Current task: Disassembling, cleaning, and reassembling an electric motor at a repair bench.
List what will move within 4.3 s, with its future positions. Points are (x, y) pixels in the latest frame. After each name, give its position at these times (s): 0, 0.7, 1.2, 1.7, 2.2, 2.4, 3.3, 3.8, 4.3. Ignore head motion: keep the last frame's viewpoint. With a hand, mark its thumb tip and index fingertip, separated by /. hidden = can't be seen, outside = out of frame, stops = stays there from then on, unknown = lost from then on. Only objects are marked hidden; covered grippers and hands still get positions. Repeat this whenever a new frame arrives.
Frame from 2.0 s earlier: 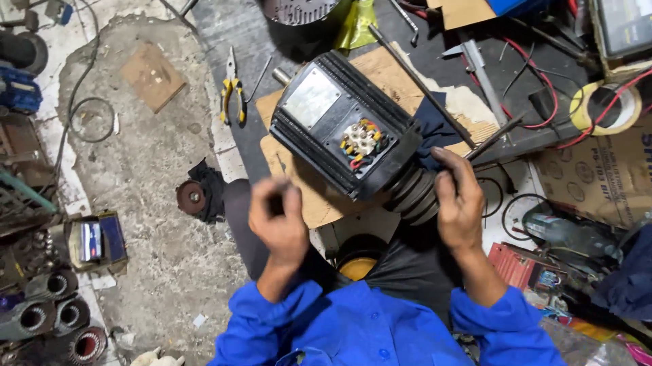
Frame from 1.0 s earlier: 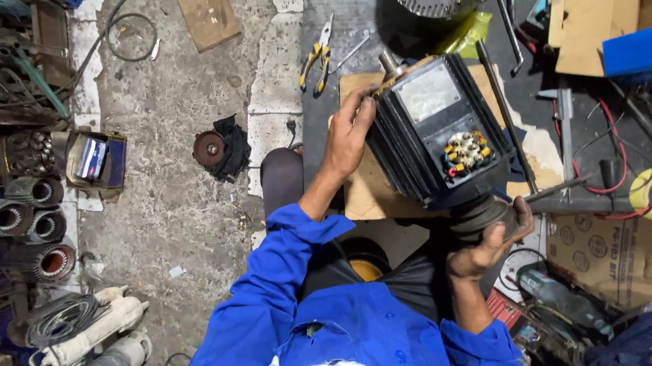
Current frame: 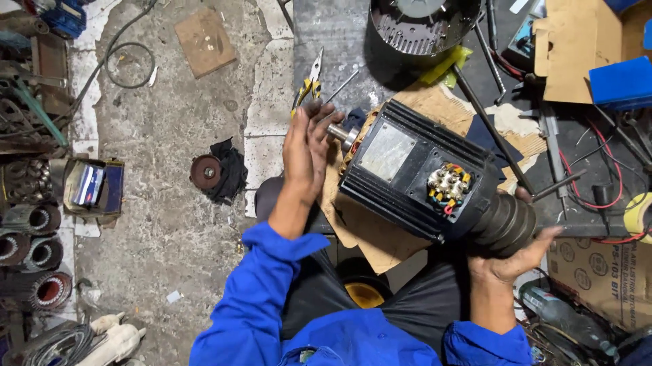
black electric motor with pulley: (423, 177) (425, 176) (425, 224) (389, 201) (397, 167) stops
navy cloth with striped patch: (491, 140) (491, 140) (491, 140) (491, 140) (491, 140) (491, 140) (500, 151) (521, 161) (521, 161)
left hand: (299, 111)/(318, 103) (302, 92)/(347, 99) (294, 190)/(323, 193) (268, 212)/(289, 214) (278, 205)/(299, 198) (282, 196)/(302, 198) (357, 239)/(311, 199) (354, 232)/(312, 197) (326, 243)/(310, 188)
right hand: (558, 226)/(521, 194) (545, 207)/(514, 198) (580, 234)/(533, 227) (542, 143)/(481, 150) (502, 46)/(447, 79) (517, 51)/(450, 80) (463, 185)/(469, 183) (525, 129)/(548, 110) (436, 210)/(462, 165)

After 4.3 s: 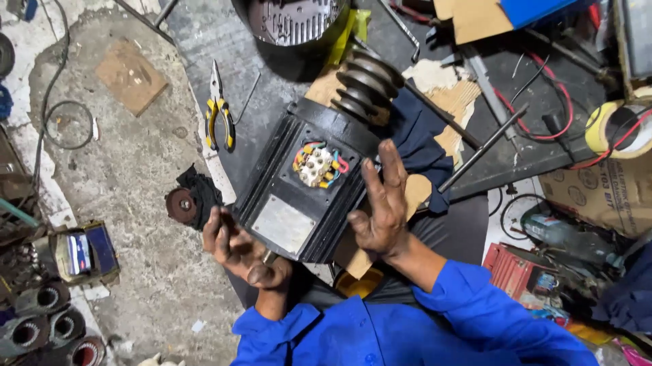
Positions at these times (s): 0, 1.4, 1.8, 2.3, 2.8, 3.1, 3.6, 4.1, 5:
black electric motor with pulley: (311, 178) (294, 135) (292, 130) (293, 127) (300, 127) (302, 130) (306, 142) (315, 152) (293, 173)
navy cloth with striped patch: (420, 142) (420, 142) (434, 145) (449, 139) (466, 131) (466, 131) (451, 134) (603, 158) (373, 182)
left hand: (257, 280)/(226, 228) (220, 209)/(207, 189) (190, 180)/(184, 164) (172, 159)/(170, 141) (181, 165)/(174, 149) (183, 172)/(175, 158) (214, 208)/(182, 190) (238, 234)/(206, 213) (246, 245)/(202, 201)
right hand: (349, 218)/(362, 161) (439, 167)/(430, 162) (347, 204)/(345, 201) (453, 155)/(436, 138) (407, 151)/(399, 136) (427, 113)/(430, 115) (423, 153)/(453, 114) (647, 240)/(651, 179) (425, 141)/(411, 151)

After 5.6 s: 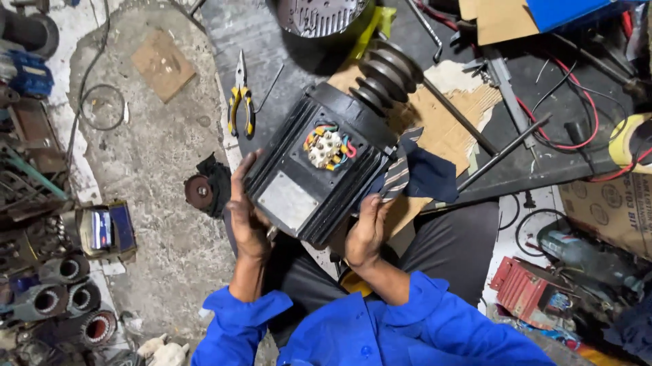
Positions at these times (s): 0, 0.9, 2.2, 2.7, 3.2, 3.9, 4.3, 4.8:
black electric motor with pulley: (321, 163) (338, 160) (300, 165) (347, 157) (368, 151) (362, 174) (364, 172) (368, 173)
navy cloth with striped patch: (418, 173) (430, 135) (471, 127) (461, 119) stops
left hand: (223, 204)/(248, 156) (279, 240)/(264, 181) (259, 249)/(251, 198) (257, 222)/(268, 189) (234, 66)/(230, 55) outside outside outside
right hand: (370, 200)/(390, 184) (409, 173)/(429, 153) (452, 50)/(451, 42) (432, 154)/(435, 133) (410, 140)/(420, 138) (406, 140)/(423, 133) (414, 141)/(423, 129) (416, 143)/(424, 128)

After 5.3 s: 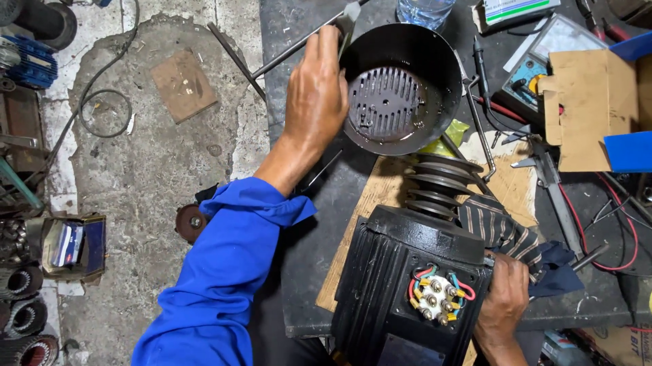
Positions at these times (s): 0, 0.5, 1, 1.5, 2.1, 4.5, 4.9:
black electric motor with pulley: (413, 283) (414, 285) (412, 286) (411, 286) (410, 284) (484, 358) (469, 355)
navy cloth with striped patch: (517, 244) (517, 244) (517, 244) (517, 244) (517, 244) (596, 297) (643, 289)
black vented fan cover: (399, 89) (392, 93) (274, 32) (353, 88) (363, 94) (360, 127) (360, 127)
grey plastic cooling fan: (346, 25) (341, 26) (315, 28) (290, 30) (321, 33) (392, 152) (392, 152)
left hand: (325, 67)/(336, 37) (320, 80)/(329, 42) (223, 10)/(216, 24) (281, 64)/(281, 22) (301, 73)/(306, 32) outside/(416, 337) outside/(386, 335)
right hand: (471, 265)/(488, 253) (478, 266)/(490, 255) (469, 265)/(489, 260) (473, 266)/(489, 258) (482, 265)/(490, 257) (629, 288)/(644, 284) (516, 177)/(514, 177)

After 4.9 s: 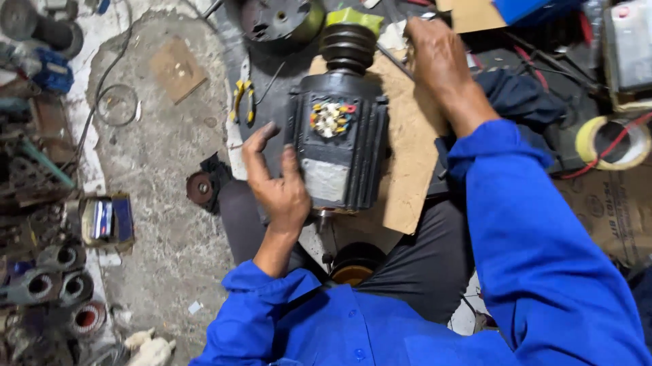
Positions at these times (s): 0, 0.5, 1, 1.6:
black electric motor with pulley: (338, 134) (323, 148) (319, 149) (318, 140)

